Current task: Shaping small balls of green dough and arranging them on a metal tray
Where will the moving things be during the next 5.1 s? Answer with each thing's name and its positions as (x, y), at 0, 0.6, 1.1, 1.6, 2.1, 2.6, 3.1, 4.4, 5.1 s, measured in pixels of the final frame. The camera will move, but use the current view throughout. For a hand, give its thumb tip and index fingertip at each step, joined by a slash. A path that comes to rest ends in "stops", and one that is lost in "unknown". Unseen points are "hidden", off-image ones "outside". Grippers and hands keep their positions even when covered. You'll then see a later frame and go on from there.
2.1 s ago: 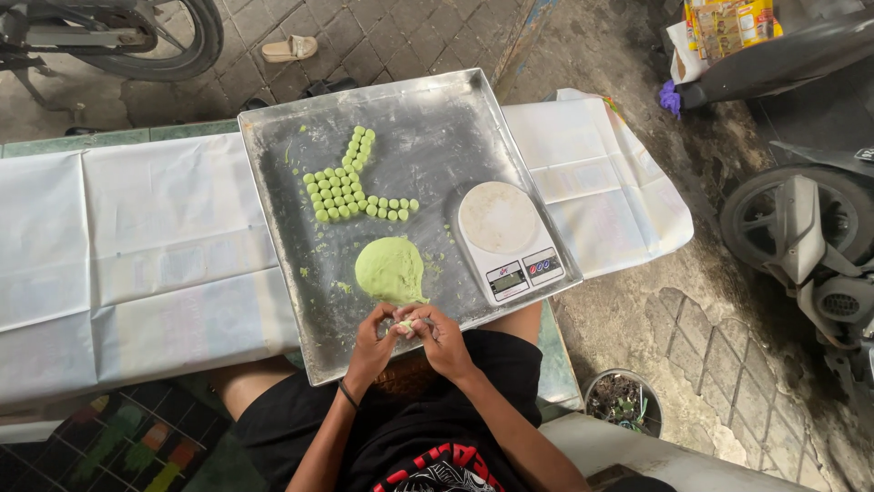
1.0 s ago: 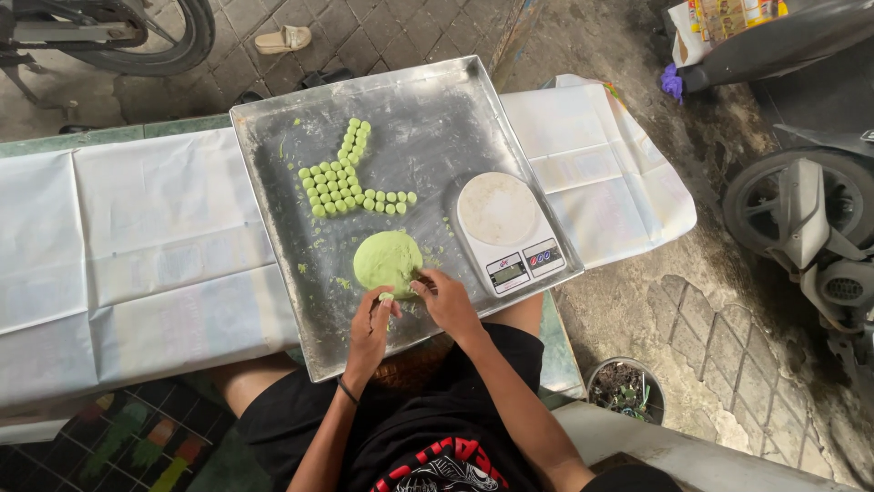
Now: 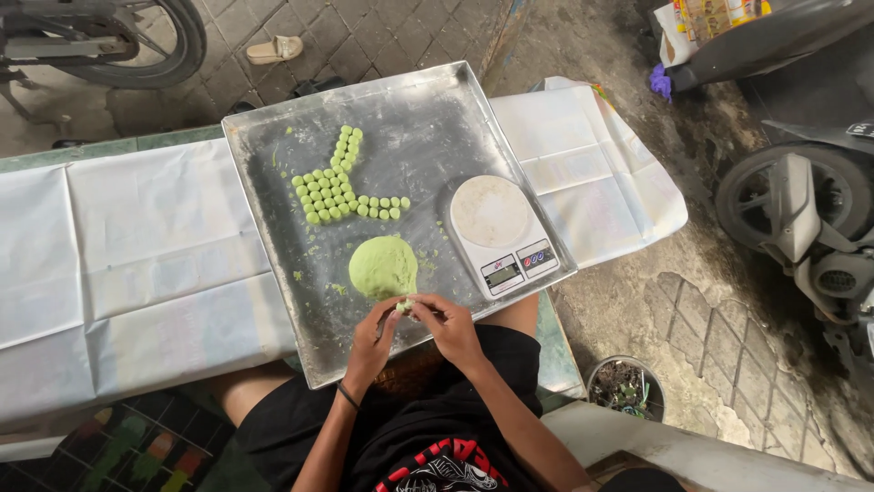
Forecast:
small green dough ball: (404, 307) (398, 310) (399, 317) (407, 326) (402, 320) (396, 328) (391, 329) (402, 319) (398, 322)
left hand: (395, 312)/(405, 296) (395, 316)/(398, 296) (403, 323)/(402, 300) (412, 325)/(404, 296) (407, 323)/(407, 296) (394, 335)/(404, 294) (396, 339)/(406, 298) (397, 322)/(394, 310) (395, 322)/(393, 311)
right hand: (413, 305)/(409, 299) (405, 307)/(404, 300) (403, 314)/(402, 311) (410, 315)/(408, 319) (406, 313)/(402, 312) (397, 331)/(399, 325) (391, 334)/(392, 321) (403, 318)/(409, 313) (396, 323)/(400, 320)

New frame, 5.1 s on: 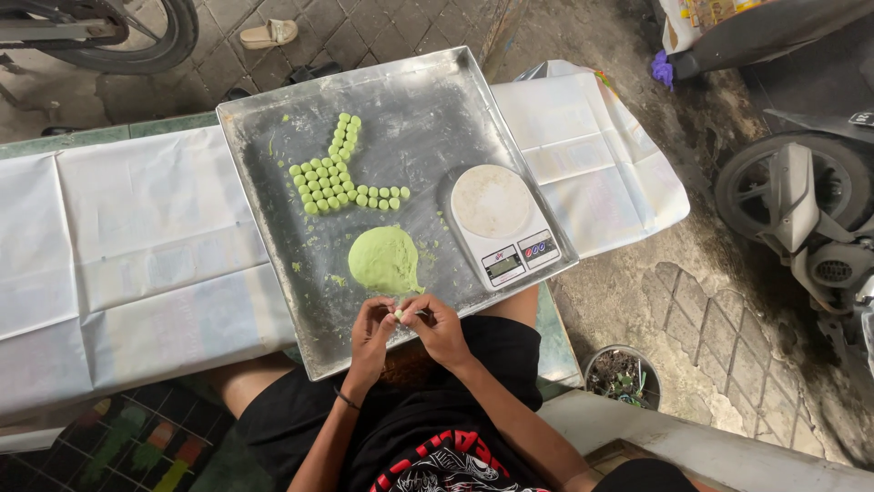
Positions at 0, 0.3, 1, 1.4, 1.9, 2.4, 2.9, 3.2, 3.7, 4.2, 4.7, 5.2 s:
left hand: (396, 314)/(394, 304) (405, 317)/(401, 304) (397, 314)/(400, 308) (398, 314)/(400, 311) (395, 314)/(397, 312) (398, 314)/(400, 312) (399, 312)/(402, 309) (397, 312)/(401, 310) (395, 311)/(402, 313) (403, 313)/(410, 314) (398, 312)/(401, 329) (410, 321)/(407, 335)
right hand: (398, 316)/(402, 313) (410, 302)/(411, 305) (404, 312)/(407, 309) (400, 315)/(405, 310) (403, 312)/(403, 310) (408, 310)/(409, 311) (406, 309)/(407, 311) (400, 319)/(406, 309) (400, 318)/(408, 316) (407, 310)/(411, 312) (400, 317)/(408, 317) (409, 310)/(408, 314)

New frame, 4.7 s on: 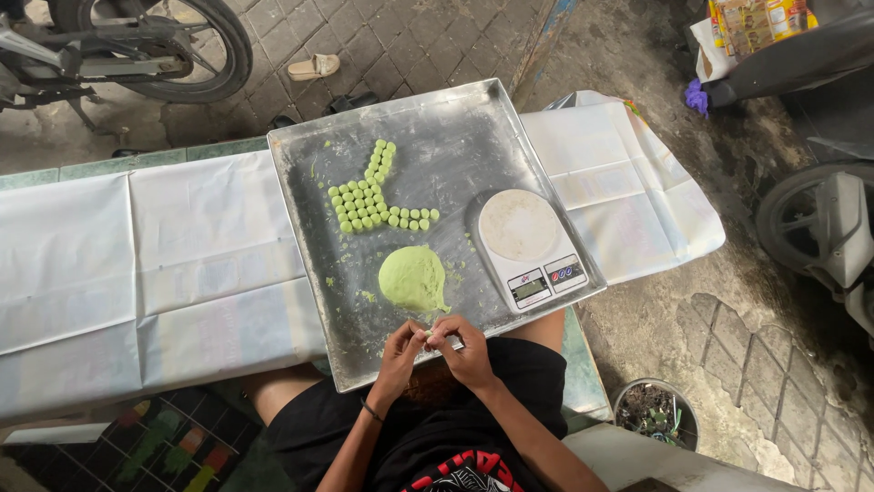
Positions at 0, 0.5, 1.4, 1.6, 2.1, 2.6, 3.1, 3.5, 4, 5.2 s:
left hand: (424, 330)/(426, 346) (435, 339)/(432, 352) (424, 329)/(430, 357) (430, 334)/(433, 358) (425, 331)/(429, 362) (431, 334)/(436, 361) (425, 328)/(429, 361) (425, 329)/(429, 359) (432, 333)/(429, 328) (436, 336)/(433, 332)

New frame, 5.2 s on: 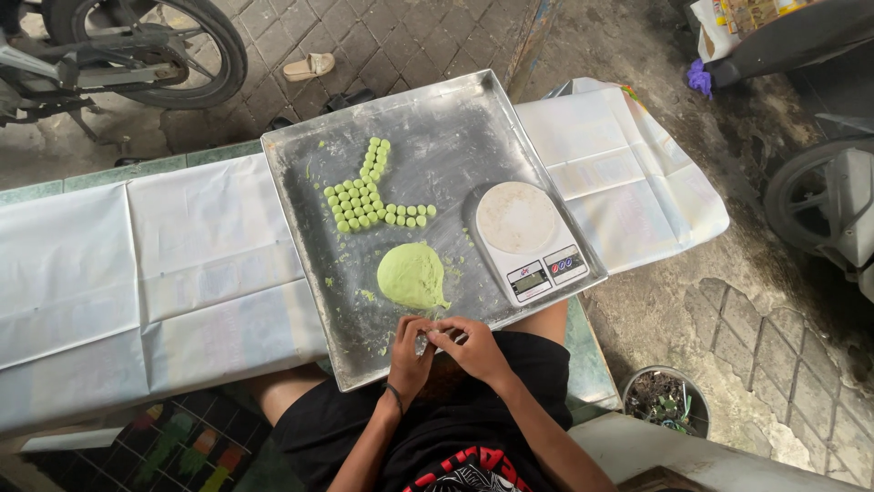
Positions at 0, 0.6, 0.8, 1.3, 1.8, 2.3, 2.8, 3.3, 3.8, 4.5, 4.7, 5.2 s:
small green dough ball: (432, 328) (434, 331) (435, 330) (409, 320) (413, 318) (423, 321) (427, 323) (430, 319) (430, 323) (432, 329) (427, 329) (424, 334)
left hand: (435, 332)/(432, 329) (436, 339)/(436, 326) (442, 340)/(440, 324) (405, 324)/(414, 311) (407, 324)/(416, 304) (423, 326)/(423, 311) (432, 329)/(428, 314) (433, 327)/(431, 306) (431, 327)/(432, 309) (433, 331)/(437, 323) stops
right hand: (429, 335)/(430, 327) (427, 336)/(430, 331) (429, 330)/(431, 332) (427, 304)/(435, 296) (427, 302)/(432, 294) (445, 317)/(444, 315) (435, 321)/(433, 317) (443, 324)/(436, 309) (447, 327)/(439, 317) (437, 326)/(437, 322) (432, 332)/(430, 325) (427, 335)/(429, 333)

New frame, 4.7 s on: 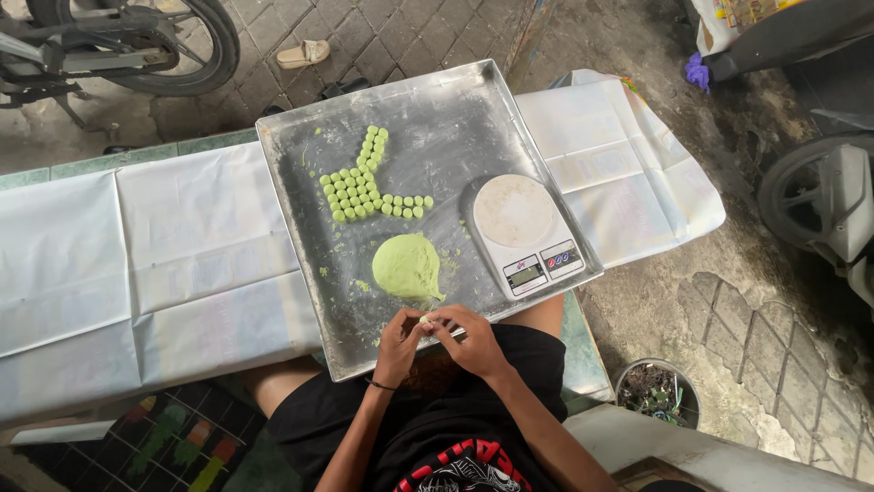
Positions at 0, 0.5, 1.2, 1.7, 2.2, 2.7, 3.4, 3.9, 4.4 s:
small green dough ball: (425, 321) (421, 325) (424, 324) (429, 325) (420, 324) (425, 321) (416, 313) (432, 242) (423, 213)
left hand: (428, 321)/(429, 320) (424, 322)/(429, 318) (422, 323)/(424, 323) (425, 326)/(425, 318) (420, 324)/(424, 324) (427, 325)/(429, 317) (414, 312)/(423, 318) (404, 306)/(421, 305) (398, 304)/(419, 301)
right hand: (429, 323)/(428, 317) (424, 327)/(426, 325) (422, 326)/(428, 324) (430, 320)/(433, 317) (423, 324)/(429, 320) (425, 316)/(430, 318) (417, 318)/(413, 308) (429, 250)/(439, 237) (424, 219)/(429, 205)

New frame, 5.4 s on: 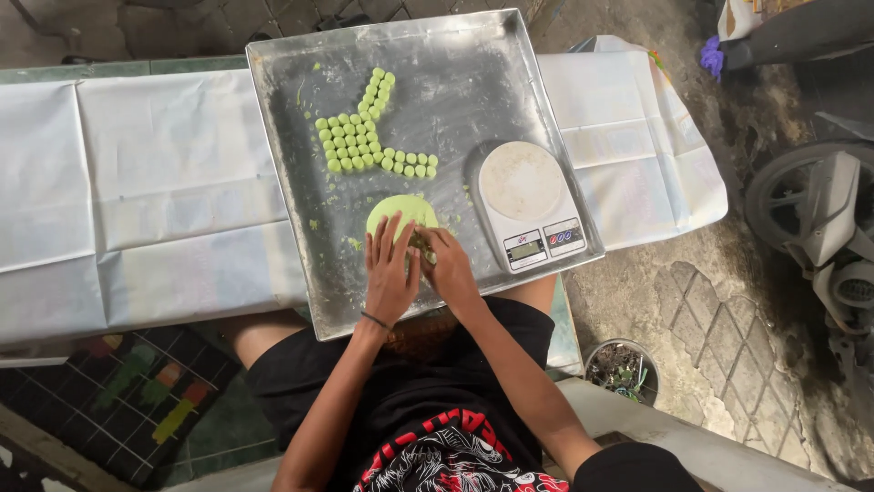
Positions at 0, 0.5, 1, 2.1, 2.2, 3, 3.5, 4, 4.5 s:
small rough piece of green dough: hidden hidden hidden (494, 250) (504, 241) (527, 200) (514, 194) stops
left hand: (419, 250)/(415, 222) (417, 233)/(416, 209) (409, 240)/(413, 213) (406, 239)/(408, 212) (406, 239)/(409, 212) (408, 240)/(409, 213) (407, 240)/(409, 214) (407, 239)/(407, 213) (324, 263)/(325, 240)
right hand: (415, 253)/(414, 229) (424, 254)/(422, 246) (419, 255)/(412, 236) (496, 248)/(499, 248) (503, 241)/(509, 237) (519, 200)/(524, 188) (468, 231)/(467, 227) (425, 263)/(427, 254) (422, 263)/(425, 256)

